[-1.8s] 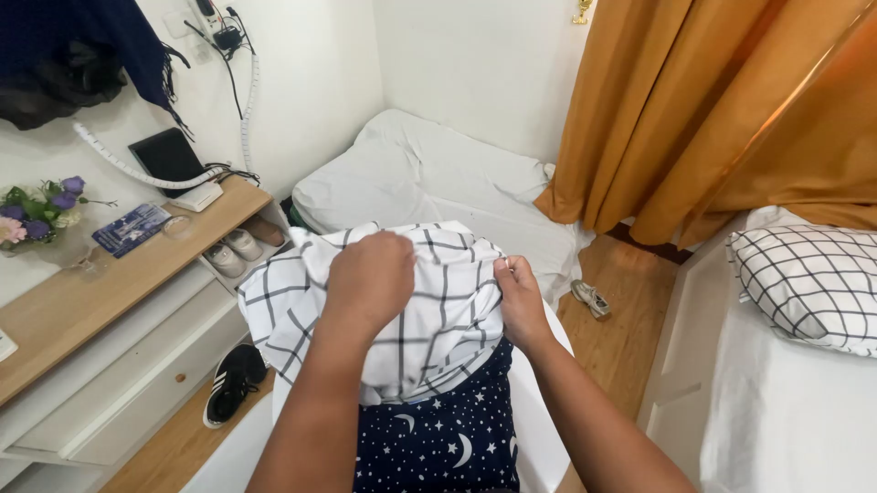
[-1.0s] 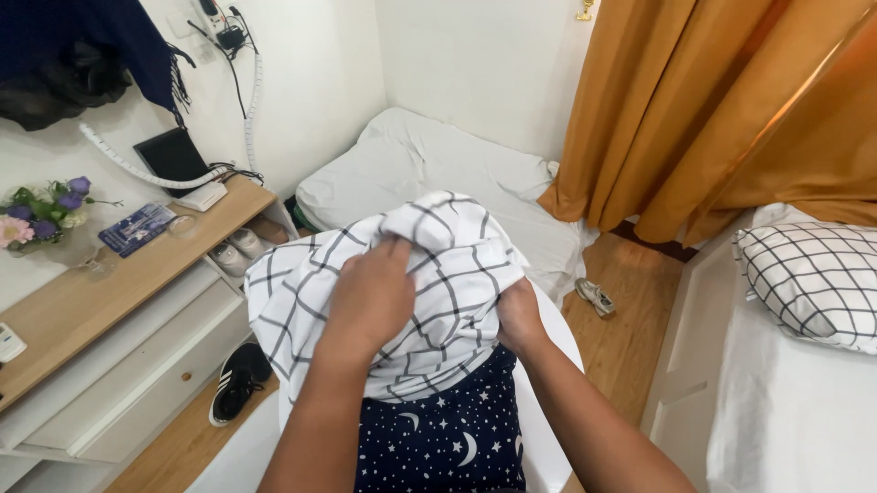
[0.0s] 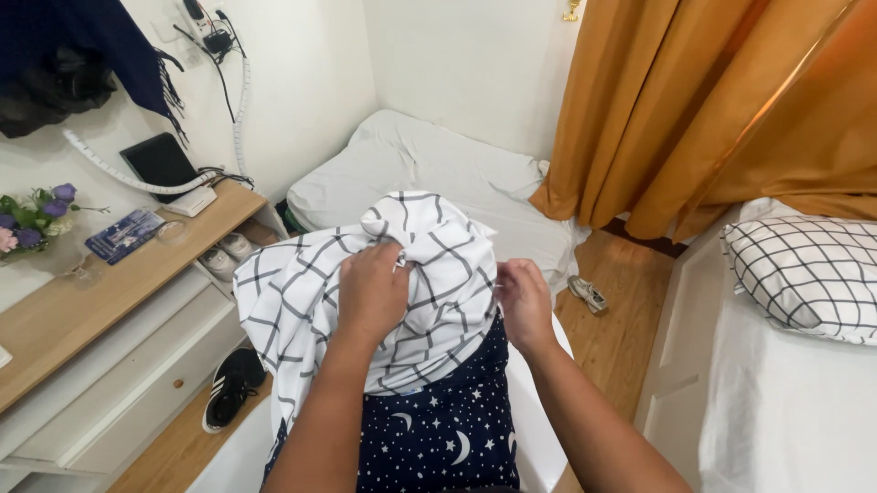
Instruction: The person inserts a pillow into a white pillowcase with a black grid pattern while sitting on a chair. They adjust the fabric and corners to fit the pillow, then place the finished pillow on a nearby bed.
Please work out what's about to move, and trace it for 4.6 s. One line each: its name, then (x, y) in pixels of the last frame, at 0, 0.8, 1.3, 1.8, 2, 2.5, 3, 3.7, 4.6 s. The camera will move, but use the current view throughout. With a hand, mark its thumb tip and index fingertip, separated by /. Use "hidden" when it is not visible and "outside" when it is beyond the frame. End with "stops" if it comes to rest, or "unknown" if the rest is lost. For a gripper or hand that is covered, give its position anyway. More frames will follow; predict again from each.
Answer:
white pillowcase with black grid: (384, 301) (378, 298) (385, 299) (377, 298) (399, 290) (416, 289) (418, 298) (457, 289) (459, 291)
left hand: (404, 267)/(402, 253) (378, 257)/(377, 242) (398, 262)/(395, 250) (440, 283)/(446, 267) (386, 256)/(397, 237) (365, 245)/(368, 248) (303, 234)/(308, 243) (397, 304)/(382, 283) (433, 304)/(406, 285)
right hand: (514, 265)/(508, 267) (497, 308)/(493, 300) (501, 311)/(504, 302) (455, 289)/(462, 231) (481, 278)/(479, 249) (508, 288)/(506, 258) (526, 301)/(521, 282) (559, 279)/(579, 260) (481, 266)/(484, 257)

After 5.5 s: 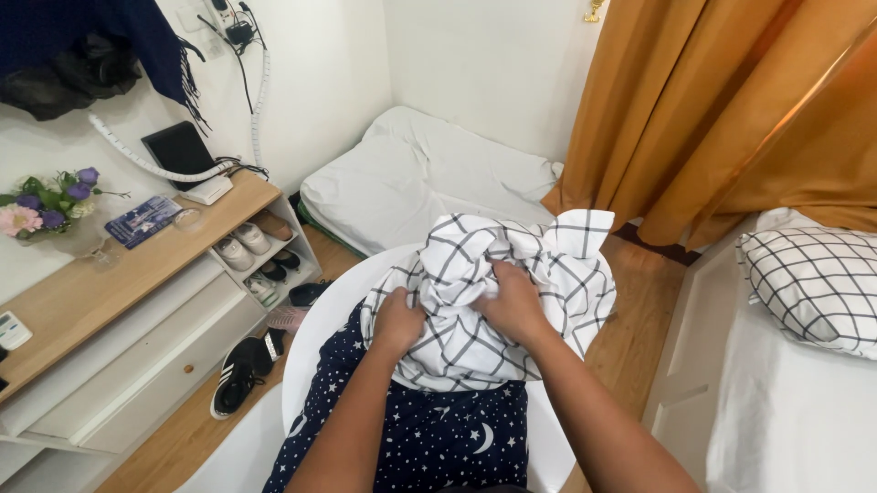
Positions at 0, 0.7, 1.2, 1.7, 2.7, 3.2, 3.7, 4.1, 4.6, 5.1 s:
left hand: (423, 302)/(408, 294) (371, 291)/(368, 315) (447, 296)/(416, 249) (435, 301)/(420, 272) (425, 292)/(418, 297) (405, 291)/(396, 269) (446, 320)/(429, 273) (440, 282)/(412, 264) (422, 285)/(418, 261) (435, 287)/(422, 279)
right hand: (470, 303)/(490, 266) (488, 291)/(489, 273) (455, 308)/(461, 278) (501, 262)/(501, 251) (500, 264)/(499, 246) (481, 284)/(495, 270) (490, 241)/(500, 237) (457, 240)/(442, 227) (460, 284)/(466, 262) (458, 282)/(465, 286)

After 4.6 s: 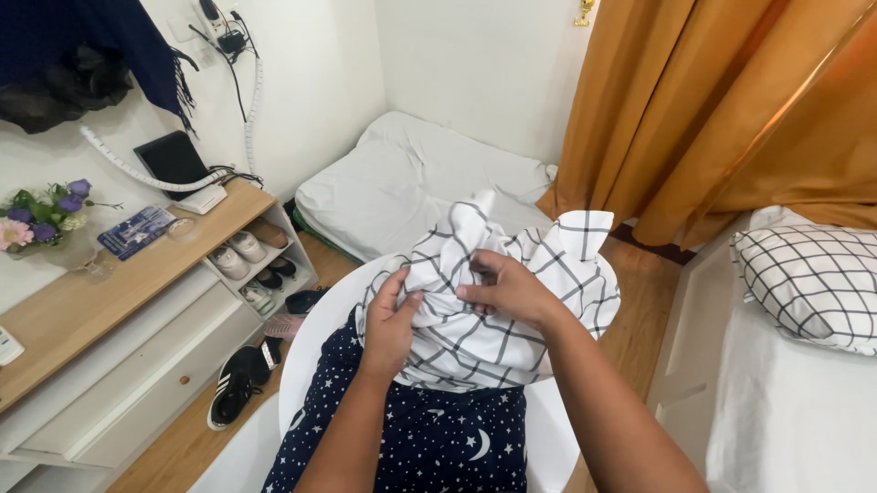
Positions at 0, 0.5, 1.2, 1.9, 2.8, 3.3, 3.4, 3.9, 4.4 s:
white pillowcase with black grid: (486, 301) (489, 310) (487, 304) (484, 302) (471, 296) (460, 289) (461, 289) (462, 288) (468, 308)
navy pillow with moons and stars: (422, 430) (423, 434) (420, 436) (417, 438) (409, 440) stops
left hand: (419, 293)/(415, 268) (433, 294)/(419, 286) (400, 298)/(393, 301) (402, 308)/(394, 316) (440, 309)/(413, 288) (404, 294)/(394, 299) (402, 292)/(393, 300) (404, 316)/(396, 302) (417, 337)/(412, 314)
right hand: (458, 291)/(463, 269) (456, 288)/(463, 292) (481, 260)/(478, 262) (485, 244)/(482, 252) (444, 258)/(452, 264) (461, 293)/(467, 291) (457, 296)/(464, 298) (423, 351)/(424, 349) (449, 280)/(464, 264)

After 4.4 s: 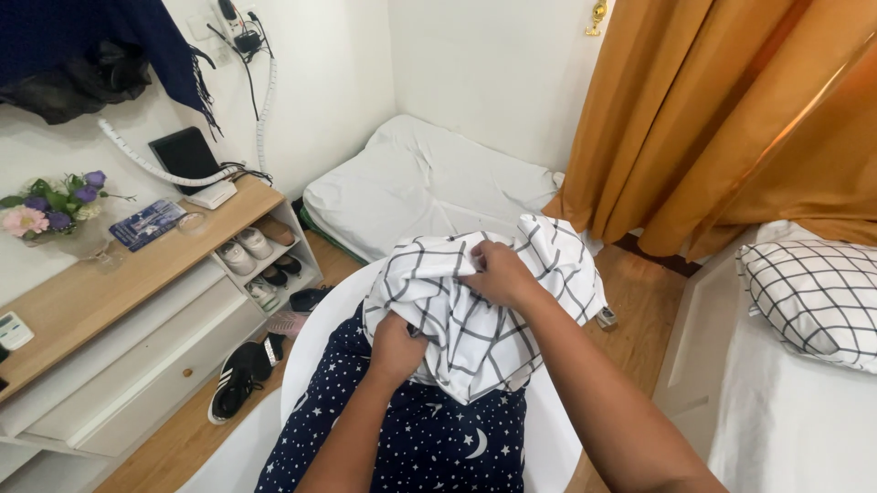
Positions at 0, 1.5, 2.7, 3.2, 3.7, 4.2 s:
white pillowcase with black grid: (480, 304) (479, 307) (473, 316) (476, 311) (466, 300) (444, 300)
left hand: (429, 331)/(425, 308) (424, 313)/(422, 319) (354, 309)/(348, 313) (449, 297)/(454, 270) (431, 308)/(428, 281) (376, 268)/(371, 262)
right hand: (462, 276)/(477, 261) (469, 295)/(462, 277) (472, 266)/(472, 267) (471, 268)/(476, 272) (485, 275)/(498, 241) (547, 259)/(547, 259)

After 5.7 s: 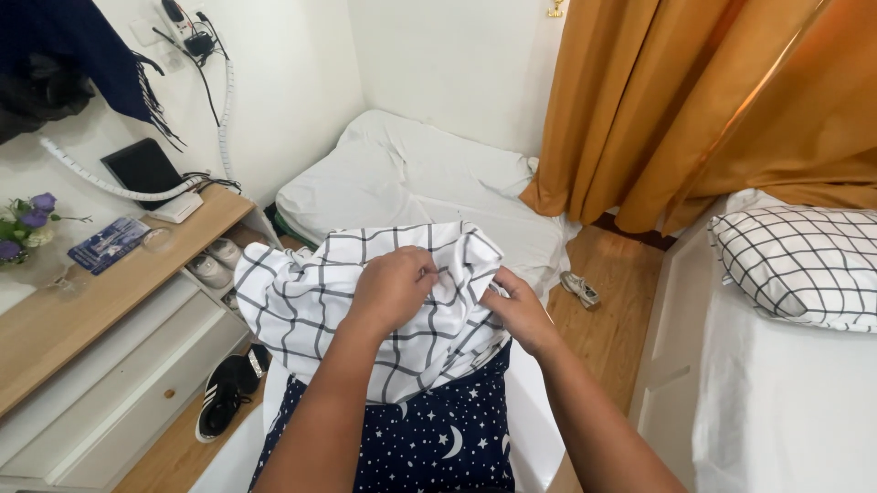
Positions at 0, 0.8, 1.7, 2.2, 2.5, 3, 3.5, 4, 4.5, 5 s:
white pillowcase with black grid: (381, 308) (378, 309) (384, 306) (380, 305) (380, 315) (378, 313) (380, 313) (388, 302) (399, 297) (412, 313)
left hand: (434, 280)/(432, 276) (409, 285)/(415, 278) (403, 270)/(396, 260) (380, 258)/(378, 242) (387, 263)/(390, 250) (424, 270)/(424, 261) (439, 280)/(439, 271) (441, 262)/(435, 252) (395, 289)/(389, 258) (406, 312)/(410, 293)
right hand: (477, 289)/(471, 273) (490, 277)/(475, 273) (499, 280)/(511, 292) (503, 287)/(513, 296) (504, 313)/(518, 321) (483, 263)/(481, 262) (501, 279)/(506, 282) (440, 301)/(433, 228) (464, 300)/(440, 261) (452, 271)/(467, 257)

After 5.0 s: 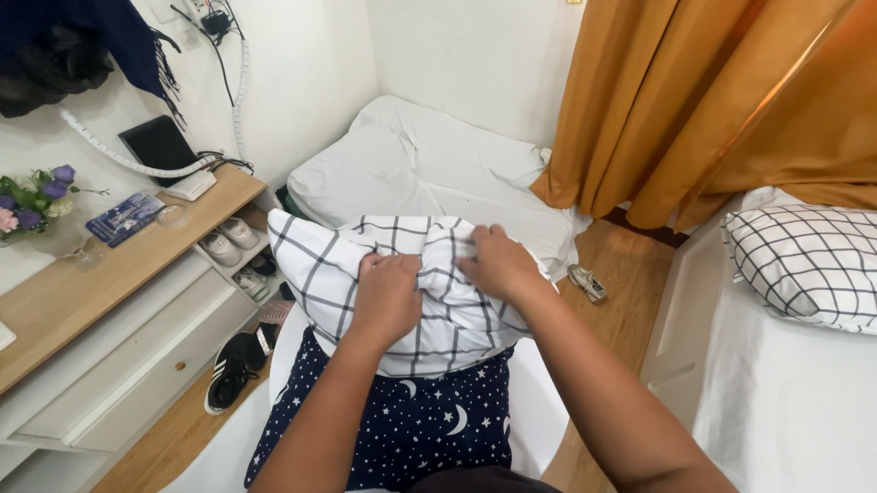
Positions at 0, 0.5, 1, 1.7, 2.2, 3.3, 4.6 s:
white pillowcase with black grid: (418, 293) (420, 299) (433, 287) (453, 294) (462, 299) stops
left hand: (412, 291)/(416, 273) (423, 301)/(429, 290) (432, 279)/(425, 258) (406, 284)/(390, 256) (404, 275)/(386, 251) (412, 280)/(408, 260) (400, 273)/(396, 251)
right hand: (458, 253)/(474, 240) (466, 252)/(468, 250) (448, 287)/(441, 261) (477, 298)/(475, 259) (450, 257)/(452, 247) (464, 258)/(464, 262) (451, 268)/(450, 274)

